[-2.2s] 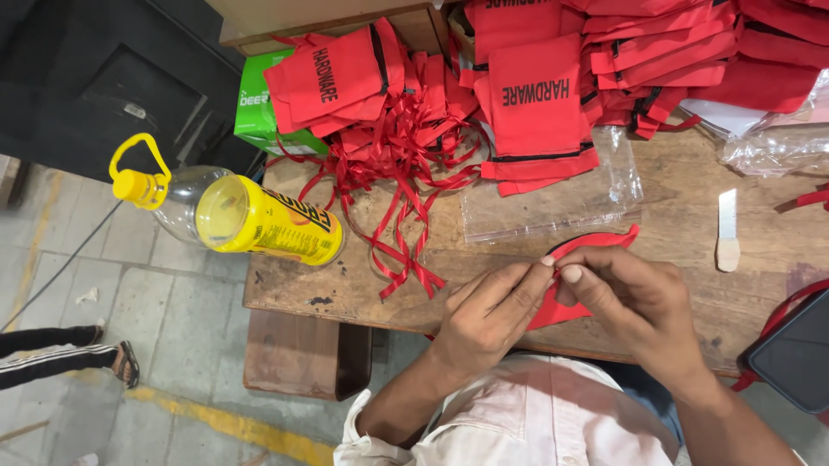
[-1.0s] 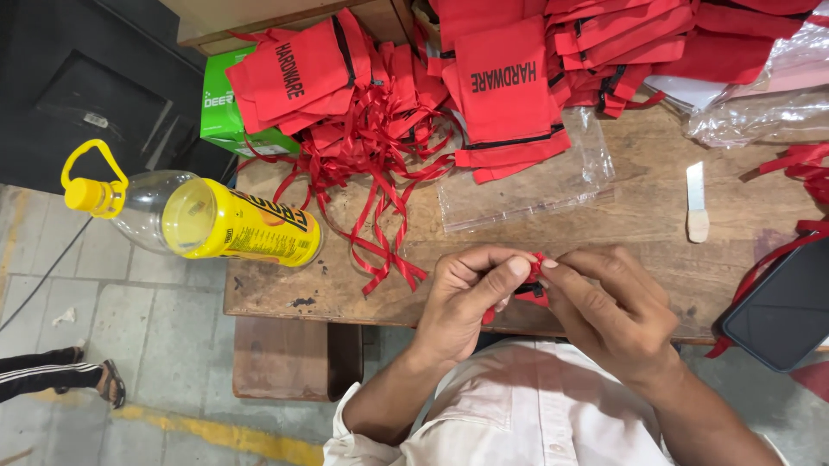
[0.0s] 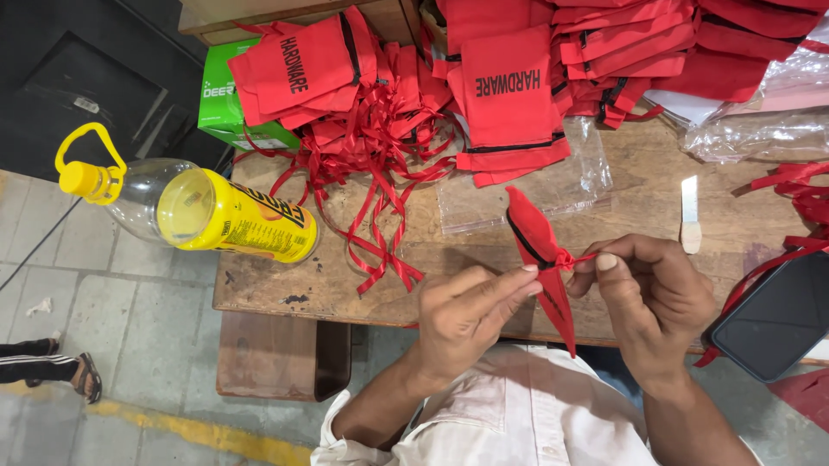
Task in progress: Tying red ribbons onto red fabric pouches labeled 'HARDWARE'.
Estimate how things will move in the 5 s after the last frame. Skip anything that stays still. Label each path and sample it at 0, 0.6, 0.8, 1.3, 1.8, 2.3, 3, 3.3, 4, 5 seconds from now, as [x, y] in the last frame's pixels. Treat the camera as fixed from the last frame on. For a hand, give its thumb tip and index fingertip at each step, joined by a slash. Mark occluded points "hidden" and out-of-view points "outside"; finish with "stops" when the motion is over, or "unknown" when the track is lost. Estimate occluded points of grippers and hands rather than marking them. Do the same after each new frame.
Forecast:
red HARDWARE pouch: [541, 265] [517, 243] [571, 254] [551, 299] [551, 302] [531, 310] [545, 304] [523, 272] [546, 293] [645, 111]
red satin ribbon: [567, 260] [529, 277] [540, 270] [544, 274] [539, 277] [538, 271] [539, 277] [536, 286] [531, 277] [543, 258]
left hand: [534, 292]/[533, 264] [509, 264]/[528, 265] [528, 292]/[543, 287] [541, 286]/[537, 268] [533, 281]/[533, 263] [538, 289]/[543, 266] [522, 276]/[530, 275] [520, 270]/[533, 274] [524, 261]/[523, 260] [483, 320]/[485, 309]
right hand: [609, 259]/[607, 253] [542, 310]/[541, 297] [549, 295]/[552, 278] [556, 274]/[555, 261] [556, 276]/[552, 264] [562, 272]/[549, 272] [553, 286]/[568, 273] [551, 289]/[557, 281] [578, 303]/[577, 288] [647, 208]/[630, 160]

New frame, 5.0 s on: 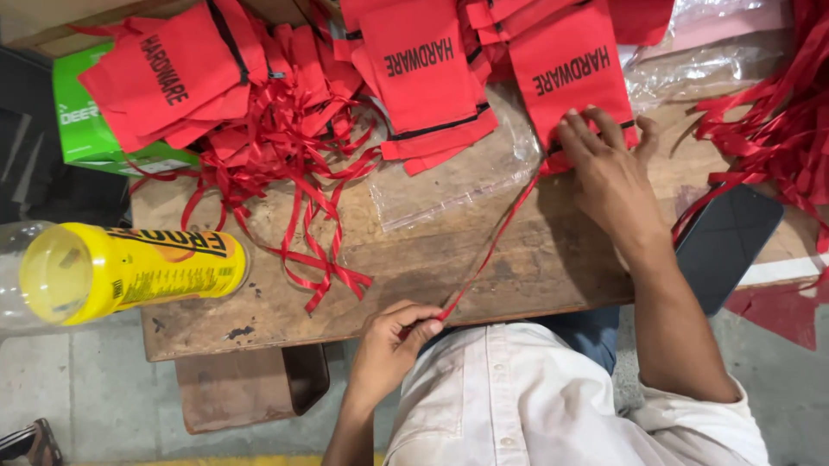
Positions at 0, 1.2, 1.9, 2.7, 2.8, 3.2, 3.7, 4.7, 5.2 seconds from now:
red HARDWARE pouch: [570, 75] [570, 107] [570, 107] [570, 107] [556, 106] [575, 141] hidden hidden hidden
red HARDWARE pouch: [421, 71] [421, 71] [421, 71] [421, 71] [421, 71] [421, 71] [421, 71] [421, 71] [418, 101]
small blade with taped handle: hidden hidden [516, 277] [544, 260] stops
red satin ribbon: [494, 242] [522, 230] [473, 215] [441, 199] [441, 199] [480, 173] [410, 96] hidden hidden
cut length of red satin ribbon: hidden hidden hidden [361, 330] [376, 311] [385, 289] [390, 260] [383, 252] [386, 253]
left hand: [441, 324]/[441, 311] [480, 299]/[527, 263] [499, 294]/[495, 277] [323, 285]/[283, 270] [353, 278]/[322, 260] [381, 275]/[357, 256] [396, 273]/[376, 252] [389, 262]/[375, 247] [390, 260]/[379, 248]
right hand: [588, 173]/[564, 126] [543, 315]/[544, 294] [540, 295]/[537, 281] [569, 219]/[571, 192] [559, 196]/[555, 174] [642, 136]/[647, 118] outside [432, 69]/[416, 10] [415, 52]/[409, 31]

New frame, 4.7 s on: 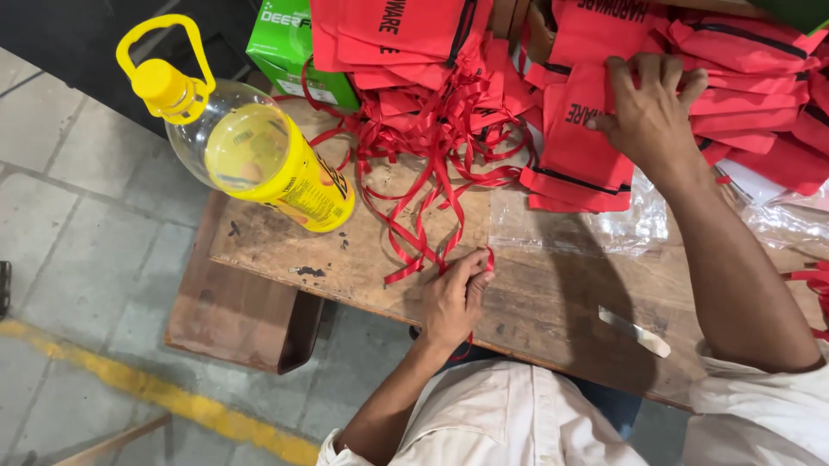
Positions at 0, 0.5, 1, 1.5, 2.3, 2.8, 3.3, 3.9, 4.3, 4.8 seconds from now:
red HARDWARE pouch: [589, 129] [588, 149] [593, 148] [607, 137] [564, 234] stops
small blade with taped handle: [635, 333] [635, 333] [635, 333] [635, 333] [614, 317] [637, 335] [644, 336] [687, 289] [716, 282] [716, 282]
cut length of red satin ribbon: [490, 261] [489, 264] [491, 267] [493, 263] [624, 319] [642, 350] [602, 328] [594, 325] [618, 321] [623, 350]
left hand: [490, 273]/[483, 254] [490, 271]/[485, 257] [493, 272]/[489, 256] [496, 271]/[491, 257] [619, 336]/[613, 287] [631, 347]/[633, 308] [601, 353]/[595, 347] [596, 352]/[589, 348] [621, 351]/[618, 346] [596, 309]/[621, 299]
right hand: [593, 126]/[615, 74] [618, 108]/[623, 90] [536, 214]/[537, 188] [585, 195]/[578, 176] [615, 348]/[599, 326] [656, 355]/[646, 345] [644, 370]/[658, 349] [691, 314]/[707, 299] [619, 338]/[608, 323] [662, 321]/[646, 311]

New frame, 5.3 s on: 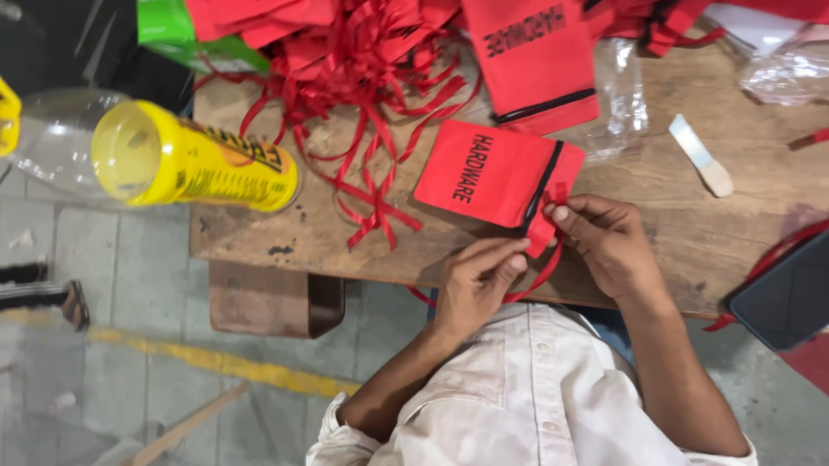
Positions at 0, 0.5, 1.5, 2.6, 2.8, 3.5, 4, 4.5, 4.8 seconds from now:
red HARDWARE pouch: [499, 179] [484, 188] [485, 180] stops
cut length of red satin ribbon: [547, 269] [540, 275] [551, 298] [551, 297] [547, 297] [536, 302] [531, 300] [567, 274] [533, 301]
right hand: [560, 215]/[551, 210] [555, 216]/[544, 212] [588, 244]/[575, 254] [550, 250]/[544, 266] [543, 251]/[538, 268] [554, 256]/[548, 264] [548, 252]/[548, 267] [552, 254]/[552, 271] [550, 247]/[548, 271]

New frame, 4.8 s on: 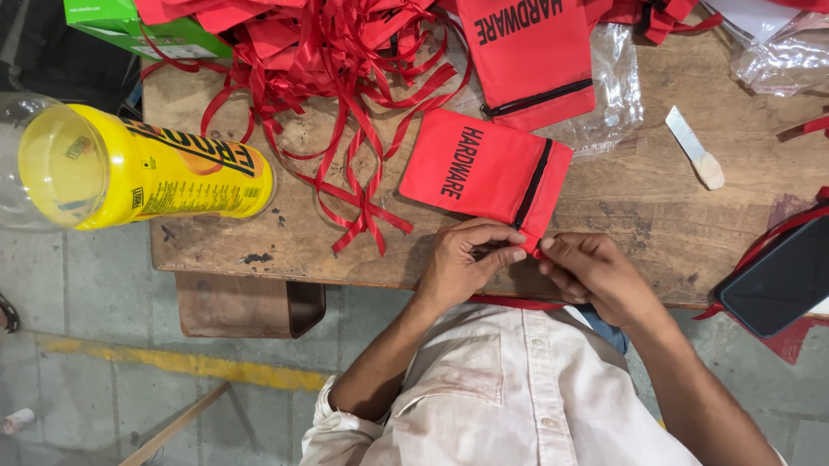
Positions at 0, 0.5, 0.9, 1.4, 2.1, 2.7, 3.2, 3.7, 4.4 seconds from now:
red HARDWARE pouch: [484, 172] [484, 172] [487, 171] [486, 172] [486, 169] [487, 172] [493, 174] [492, 182] [516, 214]
cut length of red satin ribbon: [534, 303] [534, 305] [534, 305] [562, 302] [560, 305] [562, 307] [549, 306] [544, 312] [565, 280]
left hand: [522, 253]/[520, 239] [521, 255]/[522, 236] [525, 254]/[524, 236] [526, 247]/[522, 233] [525, 249]/[526, 229] [526, 248]/[529, 234] [505, 235]/[511, 207] [506, 260]/[515, 245] [543, 281]/[552, 285]
right hand: [551, 246]/[549, 271] [548, 249]/[543, 263] [546, 248]/[538, 260] [546, 249]/[535, 253] [547, 247]/[541, 257] [542, 248]/[537, 250] [544, 241]/[540, 248] [545, 249]/[541, 247] [588, 273]/[589, 256]

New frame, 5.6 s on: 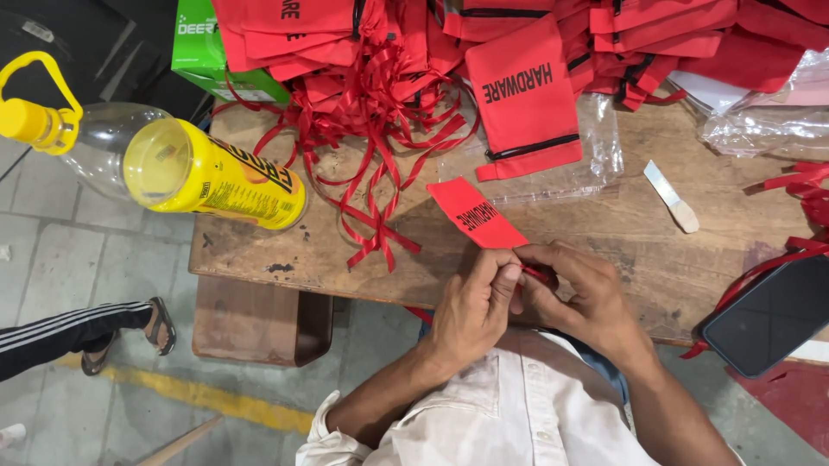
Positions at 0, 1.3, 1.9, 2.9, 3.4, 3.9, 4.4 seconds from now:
red HARDWARE pouch: [482, 220] [505, 205] [489, 237] [500, 237] [505, 245] [517, 252] [523, 264]
cut length of red satin ribbon: [536, 274] [505, 253] [498, 261] [524, 275] [532, 270] [541, 255] [530, 254]
left hand: [517, 270]/[515, 266] [486, 264]/[503, 255] [516, 291]/[523, 280] [508, 280]/[509, 276] [518, 284]/[527, 275] [519, 283]/[522, 259] [512, 281]/[515, 272]
right hand: [526, 289]/[523, 249] [516, 283]/[517, 271] [533, 286]/[516, 262] [515, 287]/[515, 262] [537, 283]/[548, 268] [583, 227]/[586, 231] [582, 226]/[581, 228]

